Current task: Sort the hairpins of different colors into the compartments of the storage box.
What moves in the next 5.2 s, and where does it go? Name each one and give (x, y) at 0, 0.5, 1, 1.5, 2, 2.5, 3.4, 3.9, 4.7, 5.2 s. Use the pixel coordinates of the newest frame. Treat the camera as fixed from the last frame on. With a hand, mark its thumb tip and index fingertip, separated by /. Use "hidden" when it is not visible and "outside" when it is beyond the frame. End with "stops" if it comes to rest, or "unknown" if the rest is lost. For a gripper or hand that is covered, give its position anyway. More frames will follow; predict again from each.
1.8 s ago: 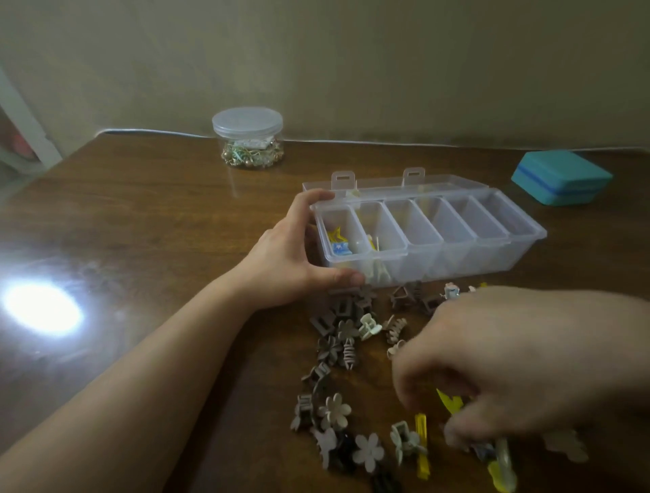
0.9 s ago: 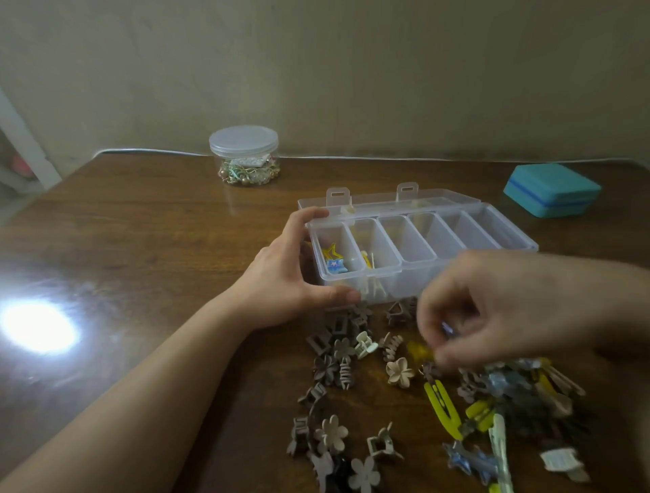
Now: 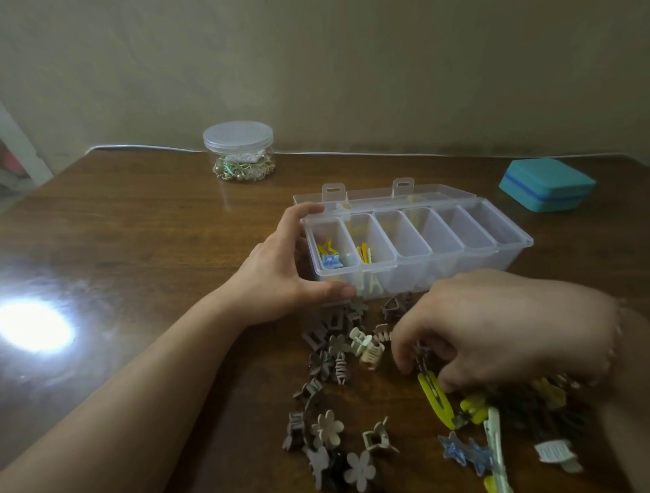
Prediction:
yellow oval snap clip: (437, 399) (397, 317) (363, 253) (363, 253) (363, 253) (363, 253) (363, 253) hidden hidden hidden
tan flower claw clip: (372, 354) (364, 370) stops
right hand: (418, 388)/(379, 363) (410, 325)/(414, 317) (426, 178)/(428, 187) (447, 434)/(398, 367) (390, 204)/(390, 205) (466, 486)/(432, 418) (394, 219)/(390, 216) (478, 426)/(434, 410) (435, 212)/(440, 221) (455, 319)/(440, 304)

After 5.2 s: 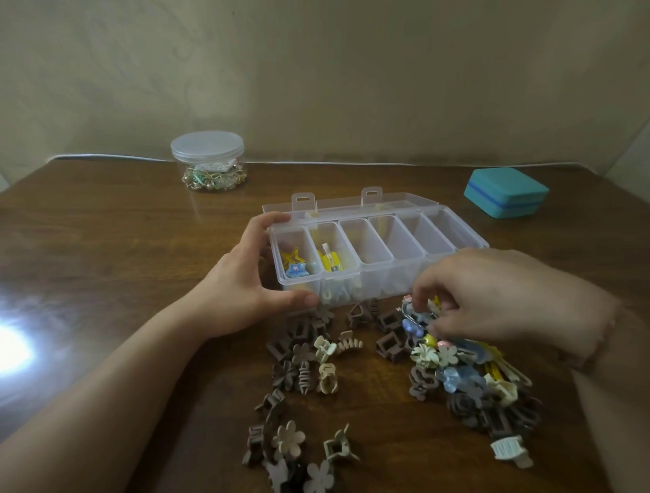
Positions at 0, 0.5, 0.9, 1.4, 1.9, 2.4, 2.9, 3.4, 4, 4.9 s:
pale blue star hair clip: (416, 315) (416, 315) (416, 315) (409, 318) (370, 216) hidden hidden hidden hidden hidden
white decorated hair clip: hidden hidden (437, 315) (437, 315) (437, 315) (437, 315) (432, 309) (372, 225) (359, 257) (359, 257)
right hand: (417, 323)/(403, 310) (393, 328)/(375, 291) (384, 243)/(378, 205) (406, 334)/(405, 309) (365, 228)/(371, 226) (416, 309)/(417, 292) (418, 313)/(412, 303) (371, 217)/(362, 203) (386, 300)/(405, 296) (421, 235)/(425, 242)

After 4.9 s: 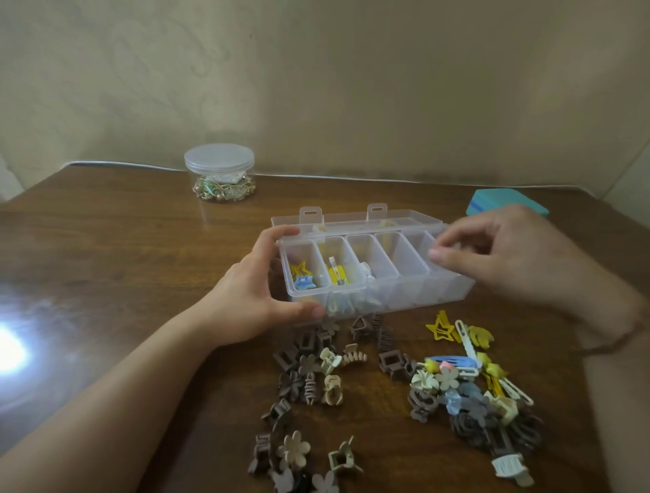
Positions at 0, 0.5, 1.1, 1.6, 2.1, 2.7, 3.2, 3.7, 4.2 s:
yellow star snap clip: (442, 327) (421, 333) hidden hidden hidden hidden hidden hidden hidden
thin yellow hair clip: hidden (418, 336) (411, 332) (397, 334) hidden hidden hidden hidden hidden
long cream slotted hair clip: (466, 341) (466, 341) (466, 341) (466, 341) (466, 341) (468, 348) (480, 360) (449, 330) (364, 263)
right hand: (427, 253)/(430, 260) (415, 334)/(419, 324) (389, 250)/(388, 255) (388, 327)/(390, 325) (413, 237)/(421, 256) (452, 337)/(463, 331) (451, 348)/(474, 340) (431, 323)/(442, 322) (377, 227)/(385, 228)

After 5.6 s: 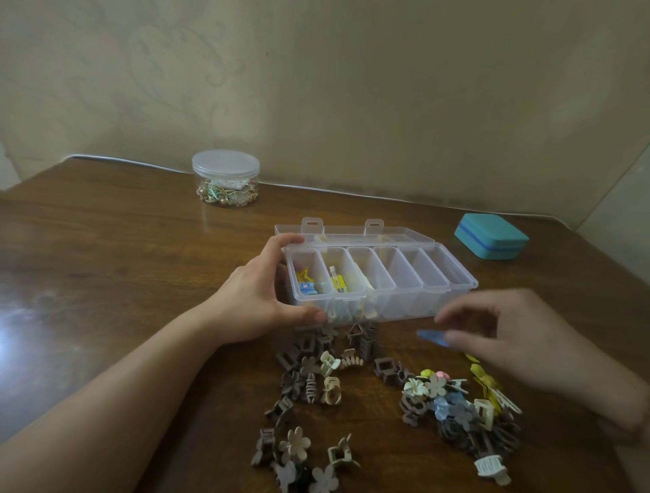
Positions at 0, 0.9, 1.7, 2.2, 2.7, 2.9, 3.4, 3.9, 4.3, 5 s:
blue snap clip: (435, 337) (369, 281) stops
cream hair clip with yellow ornaments: (493, 387) (493, 387) (493, 387) (476, 373) (326, 245) (301, 276) (301, 276) (301, 276) hidden hidden
yellow crescent hair clip: (469, 351) (469, 351) (469, 351) (469, 351) (469, 351) (469, 351) (469, 351) (387, 279) (307, 282) (307, 282)
right hand: (442, 341)/(435, 329) (431, 384)/(417, 366) (449, 292)/(448, 282) (475, 387)/(473, 378) (325, 253)/(327, 247) (349, 248)/(351, 248) (474, 346)/(465, 327) (389, 286)/(372, 273) (367, 263)/(344, 263) (495, 403)/(463, 378)

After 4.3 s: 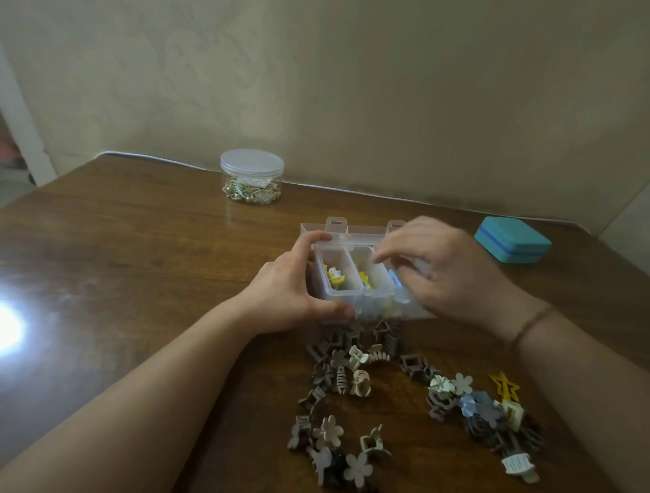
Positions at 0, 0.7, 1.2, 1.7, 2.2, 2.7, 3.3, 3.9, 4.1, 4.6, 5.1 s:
yellow star snap clip: (505, 386) (512, 395) (423, 249) (372, 280) stops
cream square claw clip: (513, 414) (513, 414) (513, 414) (513, 414) (513, 414) (510, 374) stops
translucent blue hair clip: (468, 406) (468, 406) (468, 406) (468, 406) (468, 406) (468, 406) (451, 274) (393, 274) (393, 274) (393, 274) hidden
blue flower snap clip: hidden hidden hidden hidden (481, 395) (481, 395) (481, 395) (481, 395) (466, 383) (460, 379) (393, 258)
right hand: (395, 261)/(373, 260) (519, 402)/(488, 377) (427, 261)/(435, 250) (455, 353)/(440, 348) (482, 353)/(464, 334) (509, 388)/(492, 369) (448, 268)/(443, 257) (440, 306)/(435, 302) (455, 396)/(442, 370) (450, 383)/(446, 377) (402, 242)/(398, 252)

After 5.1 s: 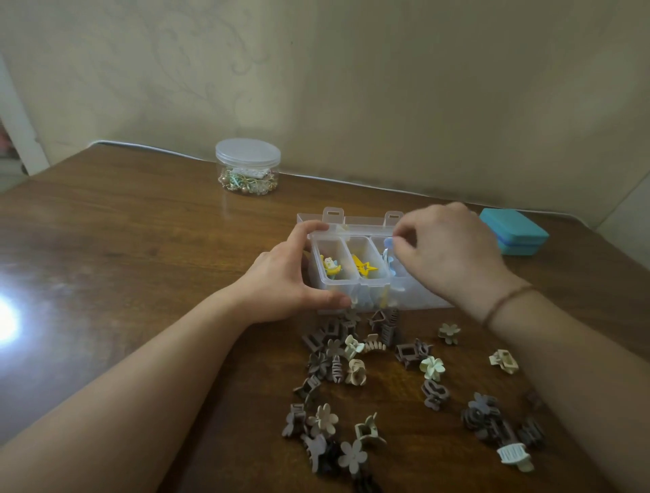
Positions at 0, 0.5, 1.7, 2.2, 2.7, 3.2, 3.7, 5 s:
blue flower snap clip: (390, 247) (385, 265) stops
white ribbed claw clip: (515, 455) (515, 455) (462, 268) (410, 275) (410, 275) (410, 275) (410, 275) hidden
cream flower claw clip: (433, 367) (433, 367) (433, 367) (433, 367) (419, 292) hidden hidden hidden
clear compartment storage box: (396, 263) (396, 263) (384, 273) (398, 269) (403, 267) stops
left hand: (354, 304)/(335, 226) (354, 304)/(334, 226) (312, 307)/(316, 228) (365, 276)/(342, 230) (360, 287)/(343, 238) (332, 290)/(309, 214) (336, 282)/(319, 221) (350, 284)/(334, 232)
right hand: (399, 231)/(394, 241) (451, 291)/(440, 281) (468, 265)/(461, 264) (430, 344)/(422, 319) (425, 297)/(414, 282) (398, 344)/(400, 309) (388, 337)/(398, 320) (387, 367)/(377, 340)

